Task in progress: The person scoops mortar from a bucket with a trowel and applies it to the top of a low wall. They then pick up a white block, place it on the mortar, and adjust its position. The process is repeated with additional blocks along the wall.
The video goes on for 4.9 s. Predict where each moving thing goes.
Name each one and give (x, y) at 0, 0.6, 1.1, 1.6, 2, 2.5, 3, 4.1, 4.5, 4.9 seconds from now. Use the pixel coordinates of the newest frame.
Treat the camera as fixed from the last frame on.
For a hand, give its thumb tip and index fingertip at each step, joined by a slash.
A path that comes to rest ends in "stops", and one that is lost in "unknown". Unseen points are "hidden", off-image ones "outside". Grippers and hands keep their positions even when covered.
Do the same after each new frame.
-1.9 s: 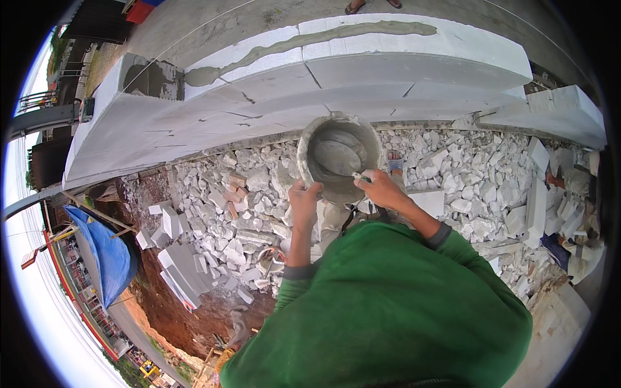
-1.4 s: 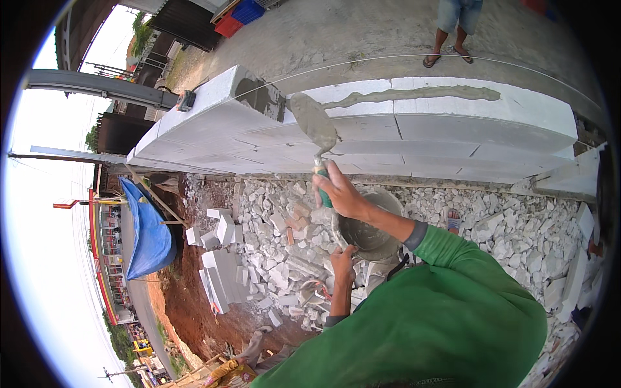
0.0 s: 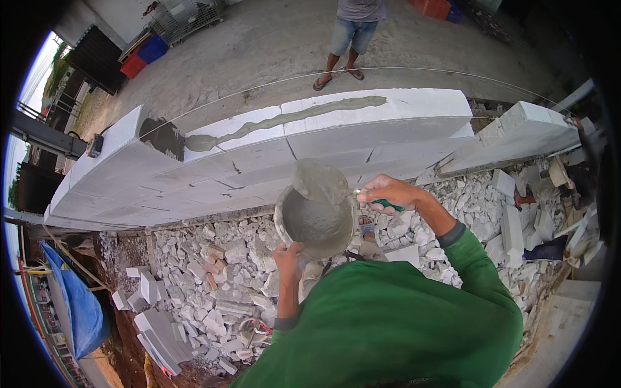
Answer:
grey mortar bucket: (314, 219) (312, 223) (378, 208) (420, 212) (416, 245) (416, 258) hidden hidden hidden hidden
green-handled trowel: (344, 190) (417, 97) (344, 229) (408, 270) stops
left hand: (298, 244)/(297, 240) (294, 248)/(291, 244) (346, 221)/(345, 218) (388, 207)/(389, 211) (348, 234)/(347, 234) (322, 244)/(321, 243) (281, 251)/(280, 246) (312, 315)/(310, 315) (340, 322)/(343, 320) (267, 342)/(269, 340)
right hand: (362, 197)/(368, 207) (436, 121)/(440, 121) (371, 240)/(377, 230) (408, 231)/(409, 233) (408, 244)/(408, 249) (400, 259)/(400, 263) (363, 211)/(367, 209) (322, 201)/(321, 201) (267, 217)/(269, 217) (293, 230)/(295, 231)

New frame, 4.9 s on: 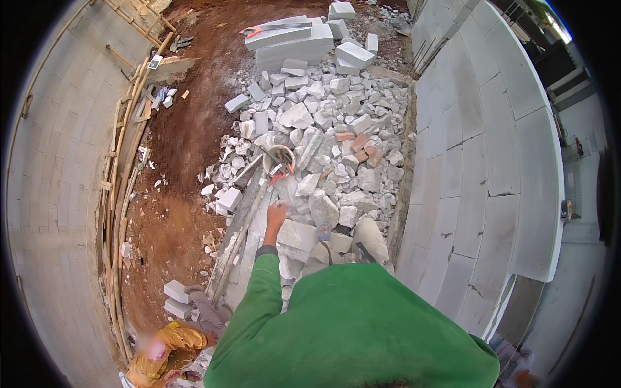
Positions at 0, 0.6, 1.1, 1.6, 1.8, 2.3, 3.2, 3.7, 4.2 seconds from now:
left hand: (286, 207)/(285, 206) (294, 264)/(296, 266) (335, 269)/(335, 267) (274, 240)/(275, 241) (280, 172)/(280, 173) (274, 143)/(275, 147) (276, 43)/(272, 45) (243, 44)/(236, 52) (246, 30)/(242, 32)
right hand: (392, 279)/(390, 280) (396, 161)/(397, 164) (384, 129)/(383, 130) (412, 235)/(418, 238) (401, 201)/(406, 204) (376, 114)/(375, 116) (364, 75)/(363, 79) (316, 35)/(317, 41) (315, 21)/(314, 23)

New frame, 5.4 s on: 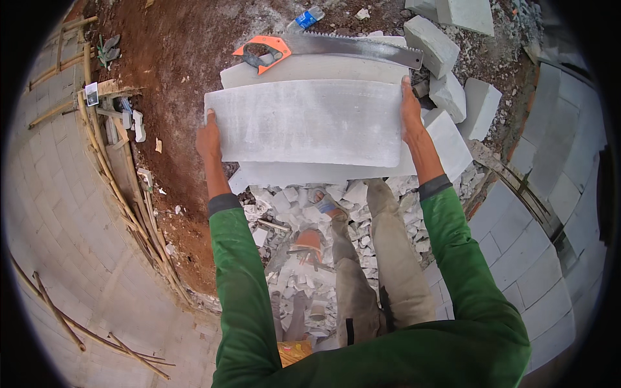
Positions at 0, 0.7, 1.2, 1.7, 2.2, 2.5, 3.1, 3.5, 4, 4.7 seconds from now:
shorter white block: (306, 124) (323, 110) stops
long white block: (325, 173) (325, 173) (341, 172) (342, 174) (348, 177) (369, 250) (375, 378) (378, 384) (391, 376) (383, 386)
left hand: (211, 113)/(209, 125) (217, 152)/(229, 152) (243, 175)/(247, 189) (245, 166)/(256, 170) (246, 170)/(261, 172) (223, 234)/(242, 227) (257, 358)/(269, 317) (350, 385)/(349, 345) (432, 365)/(428, 345) (442, 368)/(439, 357)
right hand: (402, 79)/(391, 87) (436, 125)/(426, 127) (432, 138)/(422, 142) (428, 132)/(424, 147) (427, 136)/(418, 143) (463, 222)/(443, 218) (429, 379)/(444, 352) outside/(426, 369) (396, 377)/(402, 364) (333, 386)/(340, 376)

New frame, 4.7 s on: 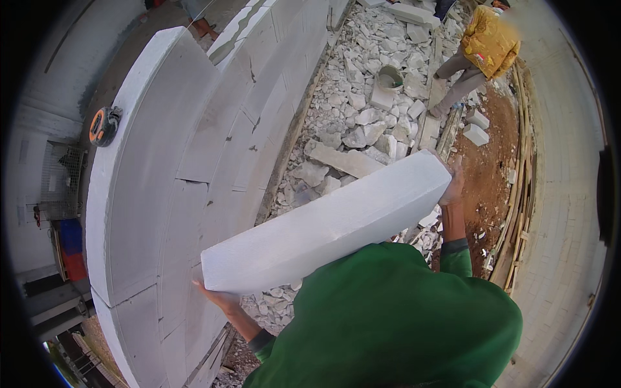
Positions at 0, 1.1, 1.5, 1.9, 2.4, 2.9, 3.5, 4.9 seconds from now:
long white block: (328, 225) (366, 126) (393, 99) (374, 76) (366, 80) (355, 65) (348, 48) outside
left hand: (193, 282)/(206, 261) (313, 81)/(276, 61) (356, 55)/(305, 51) (304, 51)/(280, 61) (286, 77)/(278, 80) (297, 71)/(271, 70) (342, 81)/(317, 46) (228, 9)/outside
right hand: (455, 161)/(425, 151) (456, 151)/(446, 145) (464, 109)/(452, 107) (441, 68)/(430, 68) (430, 55)/(424, 61) (405, 66)/(378, 38) (393, 38)/(357, 16) outside

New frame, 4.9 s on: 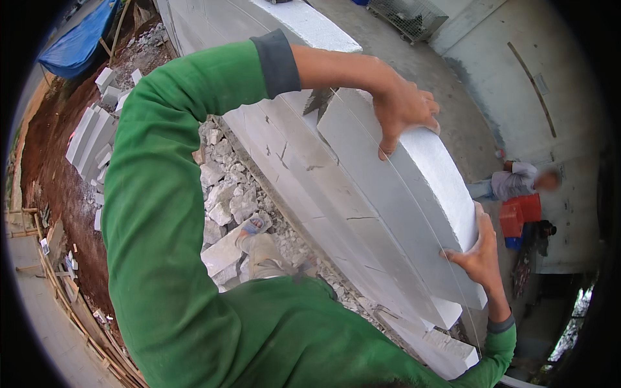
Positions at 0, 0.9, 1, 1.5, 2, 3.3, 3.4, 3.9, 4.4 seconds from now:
long white block: (412, 189) (380, 188) (379, 184) (384, 196) (376, 190) (375, 195) (390, 201) (374, 192) (363, 184)
left hand: (380, 151)/(430, 129) (294, 77)/(355, 41) (284, 73)/(356, 43) (286, 59)/(353, 39) (293, 69)/(357, 43) (286, 65)/(349, 39) (285, 66)/(349, 40) (292, 74)/(356, 44) (298, 81)/(358, 45)
right hand: (449, 254)/(475, 204) (410, 319)/(431, 315) (421, 309)/(445, 305) (408, 289)/(426, 276) (410, 283)/(417, 281) (474, 314)/(473, 307) (477, 312)/(471, 312) (475, 298)/(466, 308) (467, 294)/(464, 295)

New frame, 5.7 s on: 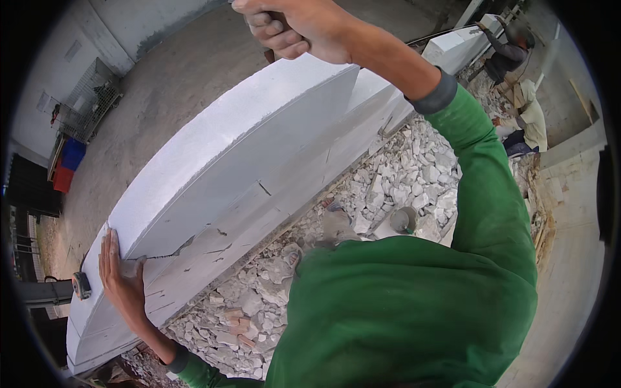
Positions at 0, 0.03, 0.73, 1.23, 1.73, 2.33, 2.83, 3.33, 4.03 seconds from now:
long white block: (228, 150) (229, 145) (228, 128) (217, 134) (231, 132) stops
left hand: (138, 265)/(113, 232) (137, 265)/(112, 232) (134, 256)/(107, 226) (133, 256)/(105, 233) (269, 246)/(253, 248) (355, 273)/(366, 273) (317, 285)/(314, 283) (335, 289)/(332, 288) (305, 274)/(301, 272)
right hand: (270, 4)/(309, 29) outside/(277, 2) (228, 160)/(252, 164) (392, 255)/(394, 259) (386, 212)/(377, 208) (372, 210)/(369, 203) (385, 200)/(387, 196) (383, 212)/(385, 211) (390, 228)/(393, 229)

